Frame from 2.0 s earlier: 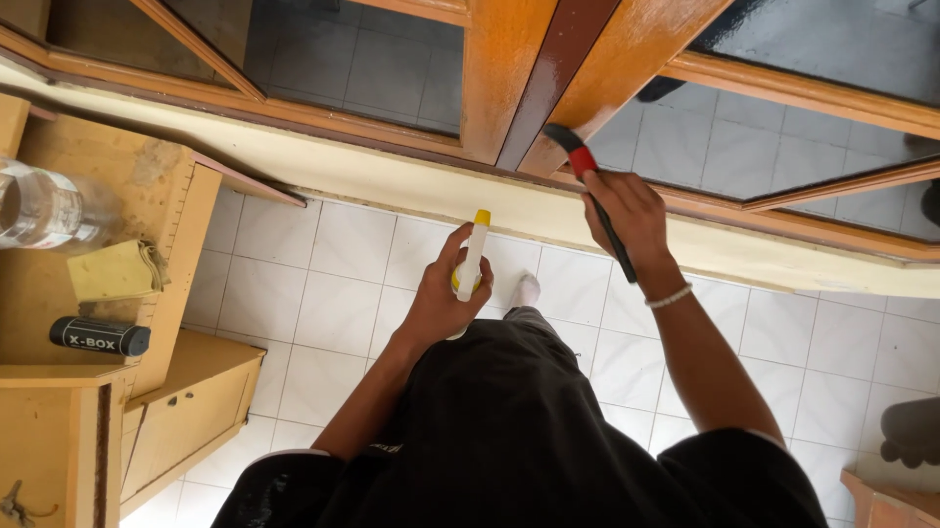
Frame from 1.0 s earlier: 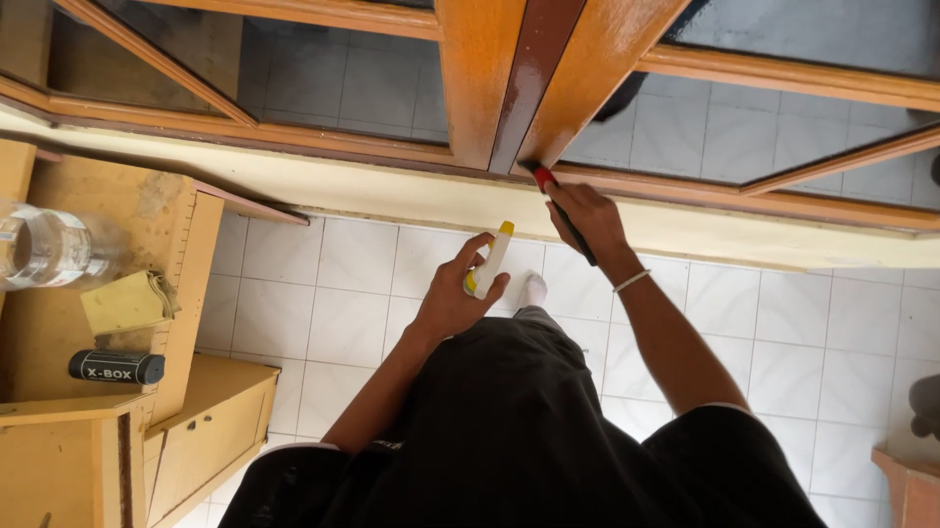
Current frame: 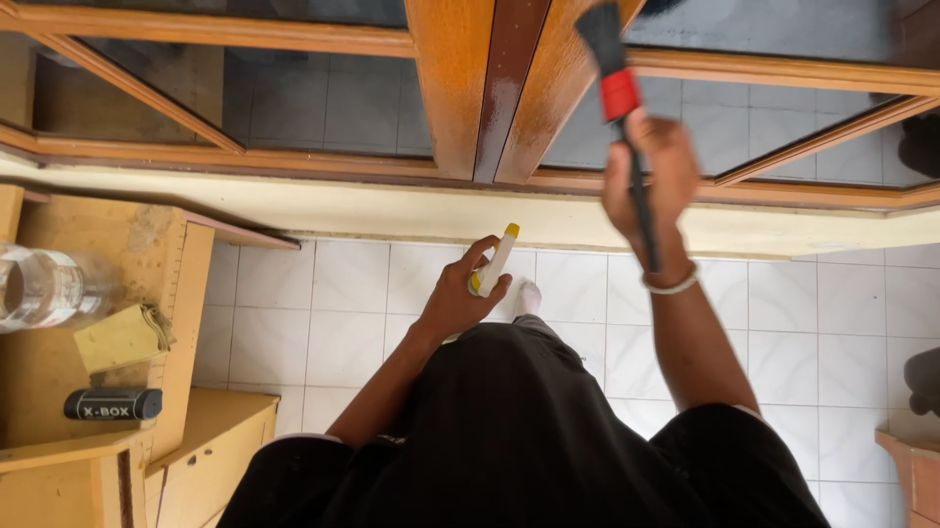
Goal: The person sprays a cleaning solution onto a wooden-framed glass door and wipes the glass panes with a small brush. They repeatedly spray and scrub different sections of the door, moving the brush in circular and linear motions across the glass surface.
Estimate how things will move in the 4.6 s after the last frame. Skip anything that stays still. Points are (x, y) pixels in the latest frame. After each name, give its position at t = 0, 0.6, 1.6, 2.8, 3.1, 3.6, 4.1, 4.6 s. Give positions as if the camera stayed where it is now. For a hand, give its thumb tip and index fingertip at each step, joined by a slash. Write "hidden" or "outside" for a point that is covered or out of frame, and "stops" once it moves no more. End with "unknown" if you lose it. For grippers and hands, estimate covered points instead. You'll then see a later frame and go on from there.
spray bottle with white and yellow trigger head: (486, 279) (477, 283) (547, 266) (708, 264) (758, 259) (863, 228) (808, 183) (771, 188)
black brush with red collar: (629, 135) (738, 102) (750, 143) (932, 181) (835, 182) (862, 188) (927, 176) outside
left hand: (507, 282)/(498, 242) (504, 287)/(497, 250) (575, 265)/(575, 228) (751, 277)/(723, 238) (797, 261)/(799, 201) (920, 210)/outside (848, 140)/(857, 75) (820, 139)/(808, 83)
right hand: (617, 149)/(631, 115) (726, 111)/(755, 71) (746, 142)/(747, 145) outside (832, 177)/(850, 154) (866, 173)/(872, 149) (928, 177)/outside outside

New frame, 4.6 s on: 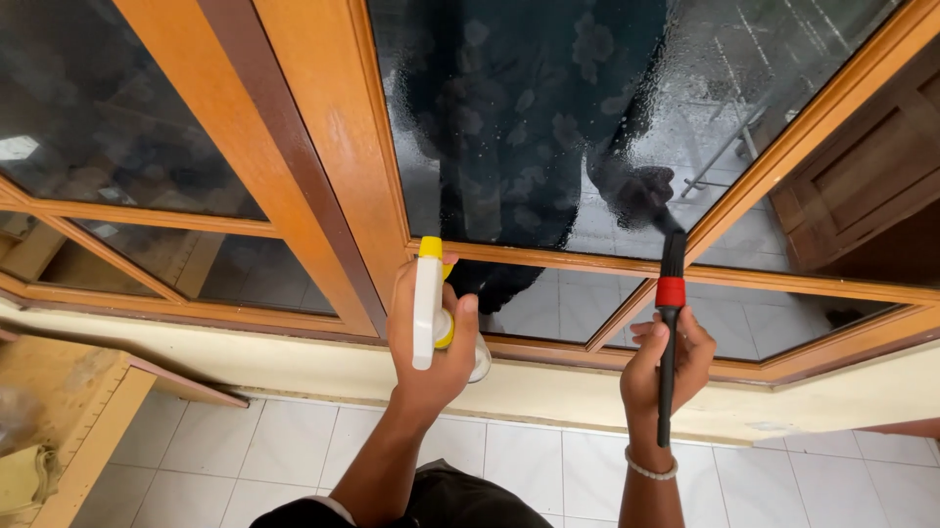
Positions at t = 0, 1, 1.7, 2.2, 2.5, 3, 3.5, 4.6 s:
spray bottle with white and yellow trigger head: (442, 327) (377, 283) (387, 279) (380, 281) (318, 284) (342, 249) (379, 263) (397, 269)
black brush with red collar: (668, 330) (559, 173) (405, 147) (450, 153) (509, 173) (411, 163) (434, 148) (397, 146)
left hand: (472, 296)/(447, 260) (406, 265)/(385, 228) (414, 272)/(402, 242) (407, 277)/(398, 240) (363, 266)/(348, 219) (377, 219)/(362, 177) (411, 246)/(395, 203) (429, 258)/(416, 219)
right hand: (667, 327)/(683, 308) (552, 164)/(565, 141) (395, 142)/(404, 107) (441, 142)/(455, 115) (503, 159)/(527, 139) (407, 156)/(414, 117) (425, 125)/(427, 85) (371, 85)/(360, 47)

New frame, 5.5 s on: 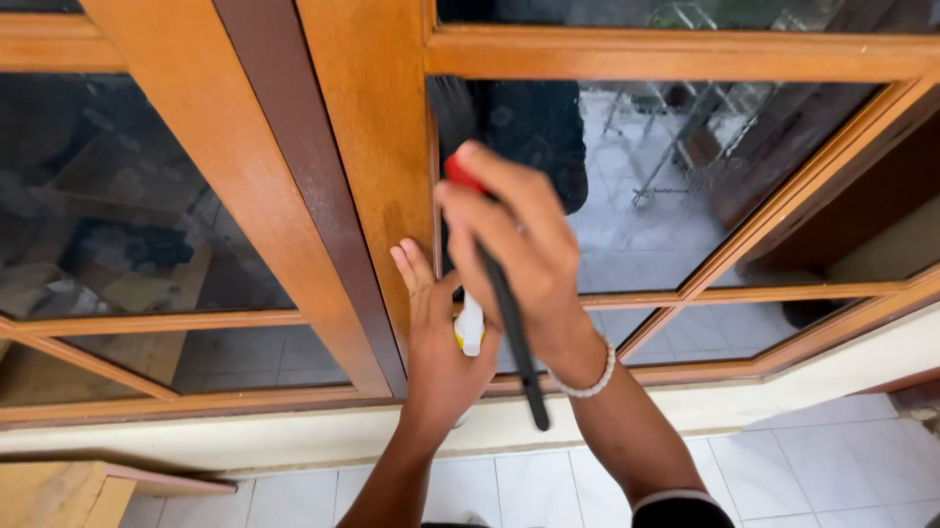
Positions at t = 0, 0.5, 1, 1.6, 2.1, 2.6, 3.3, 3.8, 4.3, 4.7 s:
spray bottle with white and yellow trigger head: (470, 331) (465, 329) (463, 329) (464, 329) (461, 328) (462, 331) (530, 406) (421, 352) (415, 343) (414, 341)
black brush with red collar: (491, 257) (774, 239) (853, 233) (862, 244) (850, 241) (731, 327) (796, 292) (727, 330) (692, 349) (594, 321)
left hand: (488, 312)/(473, 296) (488, 303)/(469, 278) (481, 298)/(462, 286) (479, 300)/(462, 286) (480, 299)/(461, 290) (484, 302)/(462, 287) (567, 389)/(562, 378) (438, 325)/(433, 310) (432, 326)/(423, 308) (429, 321)/(429, 303)
right hand: (454, 205)/(445, 190) (775, 166)/(766, 160) (863, 183)/(851, 171) (861, 174)/(841, 175) (846, 186)/(825, 191) (717, 286)/(704, 293) (791, 252)/(771, 246) (719, 300)/(711, 291) (685, 311)/(678, 311) (608, 275)/(608, 246)

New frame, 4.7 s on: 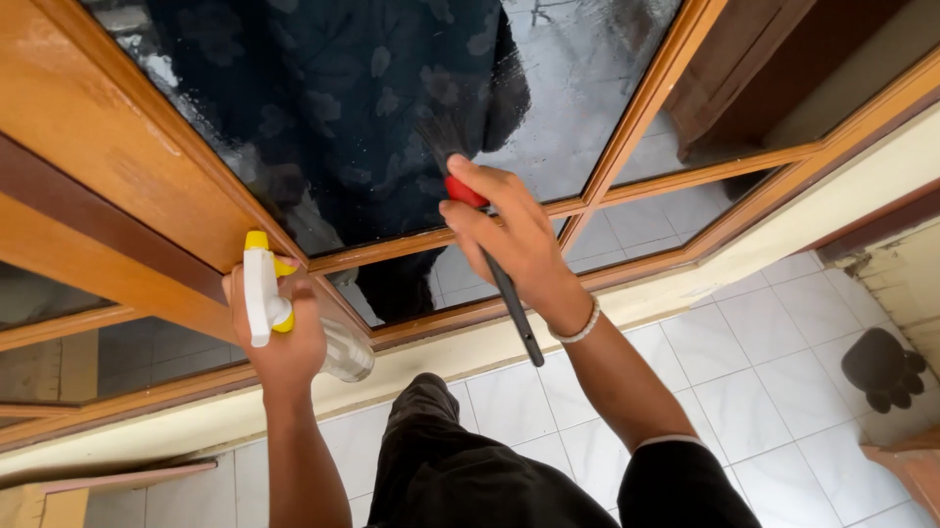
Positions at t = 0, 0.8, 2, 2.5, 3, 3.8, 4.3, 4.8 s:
black brush with red collar: (488, 246) (616, 175) (384, 296) (449, 296) (522, 272) (601, 278) (614, 261) (624, 192)
right hand: (492, 191)/(490, 154) (616, 134)/(633, 114) (344, 279)/(332, 261) (410, 279)/(400, 263) (483, 249)/(490, 227) (572, 248)/(578, 230) (591, 222)/(600, 213) (610, 134)/(611, 115)

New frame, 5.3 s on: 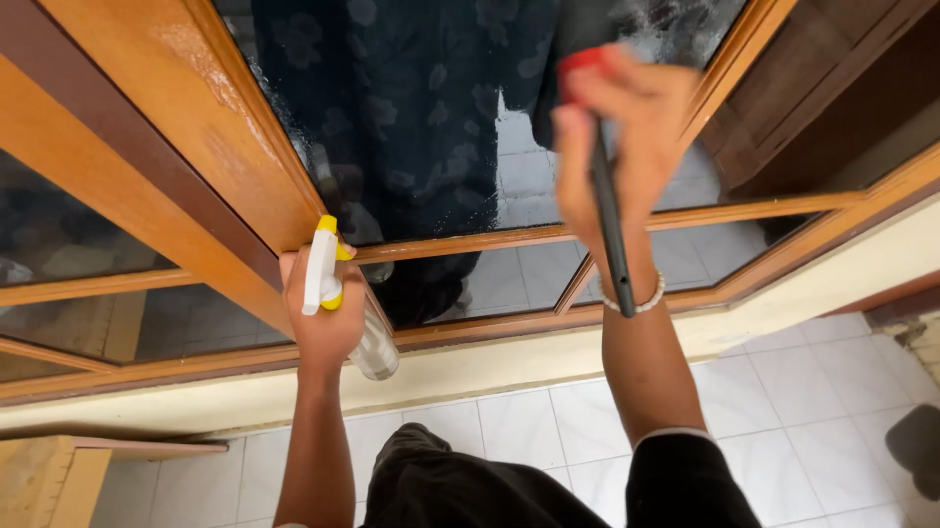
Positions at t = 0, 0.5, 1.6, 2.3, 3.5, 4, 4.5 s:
black brush with red collar: (596, 154) (452, 159) (448, 188) (576, 161) (534, 237) (426, 237) (414, 292)
right hand: (573, 105)/(581, 85) (409, 130)/(404, 104) (424, 122)/(439, 111) (577, 114)/(568, 111) (508, 208)/(503, 208) (382, 210)/(365, 216) (392, 264)/(387, 268)

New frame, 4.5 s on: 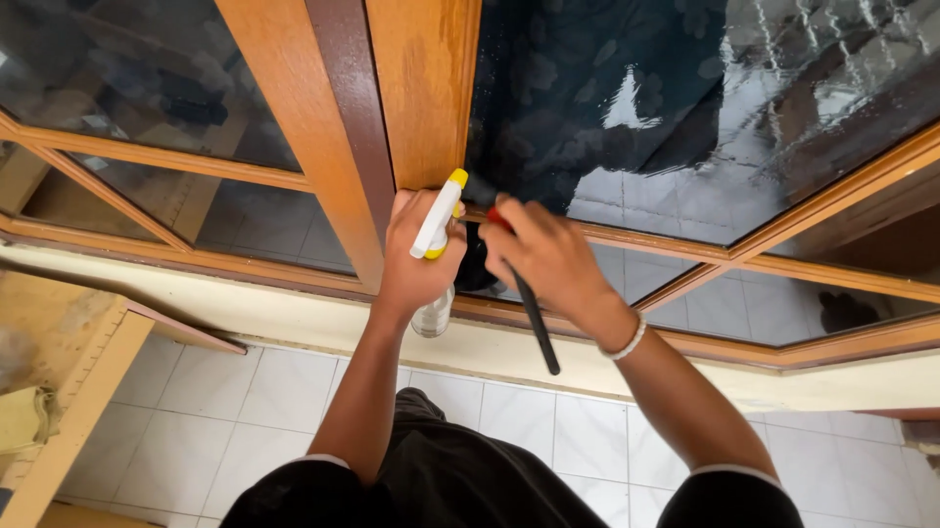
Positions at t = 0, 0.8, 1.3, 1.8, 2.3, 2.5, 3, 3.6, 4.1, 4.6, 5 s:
spray bottle with white and yellow trigger head: (435, 248) (434, 248) (437, 247) (438, 244) (432, 247) (437, 244) (435, 247) (437, 246) (441, 250) (457, 277) (504, 313)
black brush with red collar: (515, 268) (661, 170) (631, 245) (668, 271) (769, 254) (720, 284) (838, 300) (736, 297) (703, 302) (732, 337) (735, 346)
left hand: (457, 229)/(461, 216) (455, 227)/(462, 214) (464, 221)/(461, 205) (457, 222)/(462, 213) (454, 227)/(460, 212) (457, 226)/(461, 210) (453, 228)/(454, 204) (457, 231)/(460, 212) (461, 232)/(462, 217) (479, 262)/(489, 246) (535, 305)/(542, 290)
right hand: (502, 235)/(498, 237) (614, 110)/(602, 100) (585, 209)/(586, 190) (629, 242)/(625, 240) (736, 222)/(719, 209) (668, 247)/(665, 243) (831, 240)/(825, 242) (739, 253)/(738, 251) (711, 258)/(706, 251) (726, 295)/(733, 289) (736, 305)/(735, 301)

